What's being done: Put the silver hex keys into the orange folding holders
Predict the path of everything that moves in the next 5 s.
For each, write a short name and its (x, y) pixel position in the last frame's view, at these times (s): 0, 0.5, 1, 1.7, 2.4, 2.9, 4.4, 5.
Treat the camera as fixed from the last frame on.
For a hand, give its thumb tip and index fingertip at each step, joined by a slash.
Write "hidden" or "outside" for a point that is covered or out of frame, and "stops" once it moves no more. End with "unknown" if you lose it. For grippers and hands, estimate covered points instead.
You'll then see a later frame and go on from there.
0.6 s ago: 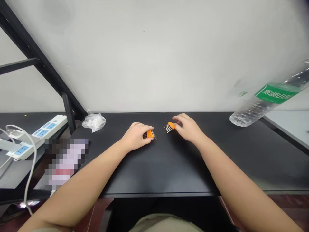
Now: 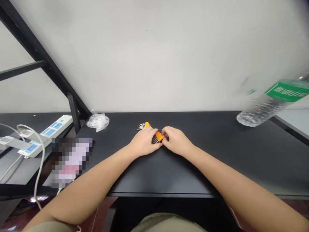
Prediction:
orange hex key holder: (159, 137) (158, 135) (155, 136) (150, 134) (151, 135) (151, 134) (163, 138) (161, 137)
left hand: (161, 144)/(160, 134) (162, 141)/(160, 139) (158, 141)/(152, 141) (154, 138)/(148, 138) (154, 138)/(150, 137) (154, 139)/(150, 137) (162, 144)/(169, 132) (163, 142)/(161, 138)
right hand: (166, 138)/(165, 138) (164, 137)/(160, 136) (166, 134)/(164, 136) (175, 133)/(177, 136) (170, 137)/(170, 133) (171, 131)/(169, 131) (166, 135)/(168, 137) (161, 131)/(164, 135)

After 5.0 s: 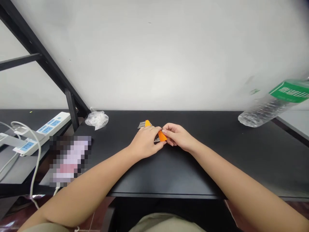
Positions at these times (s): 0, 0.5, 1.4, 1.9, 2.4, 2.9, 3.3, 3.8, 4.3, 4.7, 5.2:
orange hex key holder: (162, 136) (161, 135) (154, 133) (155, 133) (154, 130) (154, 130) (153, 129) (152, 130) (153, 130) (153, 130) (156, 132)
bunch of silver hex keys: (157, 140) (157, 140) (157, 140) (157, 140) (157, 140) (157, 140) (163, 141) (166, 136) (165, 135) (165, 135) hidden
silver hex key: hidden hidden hidden hidden hidden hidden hidden hidden (163, 141) (165, 131) (161, 136)
left hand: (165, 142)/(163, 137) (163, 141)/(161, 135) (157, 137)/(152, 134) (158, 137)/(153, 133) (157, 135)/(155, 129) (157, 135)/(155, 129) (155, 134)/(154, 127) (152, 134)/(156, 124) (153, 134)/(156, 124) (155, 135)/(156, 125) (158, 138)/(159, 127)
right hand: (163, 130)/(166, 134) (164, 130)/(168, 137) (174, 131)/(179, 135) (175, 130)/(173, 134) (181, 131)/(178, 133) (175, 132)/(170, 133) (169, 142)/(166, 139) (172, 137)/(170, 135) (174, 141)/(173, 142) (175, 130)/(171, 134) (168, 133)/(167, 133)

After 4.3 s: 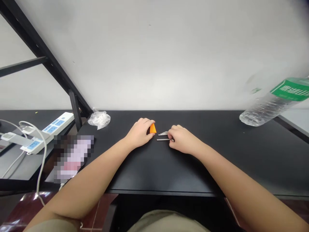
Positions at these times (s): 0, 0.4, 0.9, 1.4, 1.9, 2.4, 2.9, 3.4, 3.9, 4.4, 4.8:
silver hex key: (163, 140) (164, 130) (161, 135) (159, 134) (159, 134) (159, 134) (159, 134) (159, 134) (160, 134) hidden hidden
silver hex key: hidden hidden hidden (165, 138) (164, 131) (164, 132) (160, 132) hidden hidden hidden hidden
right hand: (173, 140)/(172, 141) (174, 129)/(171, 132) (167, 132)/(167, 132) (174, 137)/(173, 139) (172, 131)/(170, 132) (166, 126)/(168, 129) (161, 132)/(160, 134) (174, 136)/(174, 138) (174, 135)/(173, 137) (172, 135)/(169, 135) (171, 132)/(170, 133)

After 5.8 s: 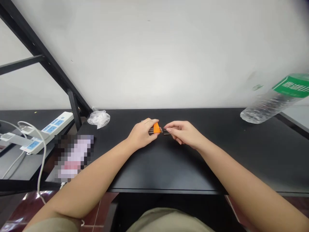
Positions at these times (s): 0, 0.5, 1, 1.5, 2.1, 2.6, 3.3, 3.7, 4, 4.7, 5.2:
silver hex key: hidden (169, 135) (166, 130) (167, 131) (161, 129) hidden hidden hidden hidden hidden hidden
left hand: (157, 133)/(159, 122) (158, 135)/(161, 123) (158, 136)/(162, 124) (158, 137)/(163, 126) (157, 134)/(160, 123) (157, 135)/(161, 121) (160, 137)/(161, 125) (161, 140)/(163, 128) (161, 138)/(162, 128) (163, 134)/(160, 133) (163, 133)/(159, 134)
right hand: (168, 129)/(165, 131) (177, 140)/(177, 140) (172, 133)/(172, 134) (171, 131)/(172, 134) (165, 130)/(159, 129) (176, 131)/(173, 133) (174, 137)/(170, 135) (173, 132)/(172, 132) (166, 126)/(168, 131) (165, 129)/(164, 129) (162, 136)/(158, 127)

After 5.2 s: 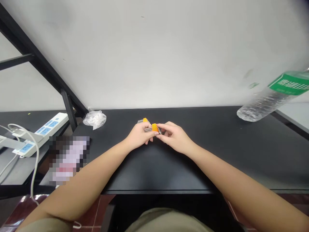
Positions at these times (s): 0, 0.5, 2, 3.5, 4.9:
left hand: (159, 133)/(155, 134) (157, 137)/(159, 125) (156, 136)/(158, 124) (153, 135)/(157, 125) (153, 135)/(155, 130)
right hand: (158, 137)/(154, 127) (156, 135)/(155, 128) (171, 131)/(170, 131) (165, 124)/(167, 126) (175, 139)/(175, 140)

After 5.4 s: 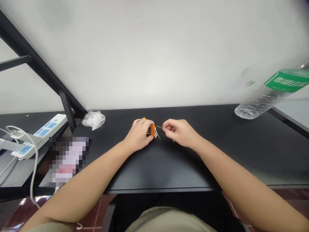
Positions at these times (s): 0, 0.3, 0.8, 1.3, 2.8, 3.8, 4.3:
orange hex key holder: (144, 119) (144, 119) (144, 119) (144, 119) (144, 122) (153, 131) (149, 128)
orange hex key holder: (153, 130) (154, 132) (155, 134) (154, 131) (170, 124) (172, 118) (172, 118)
left hand: (152, 134)/(154, 127) (153, 136)/(156, 128) (154, 136)/(157, 131) (152, 133)/(153, 130) (147, 126)/(143, 117) (153, 136)/(155, 130) (149, 133)/(151, 124)
right hand: (166, 132)/(165, 132) (164, 132)/(163, 133) (162, 129)/(163, 132) (157, 127)/(159, 131) (172, 128)/(170, 121) (160, 137)/(159, 132) (171, 132)/(171, 132)

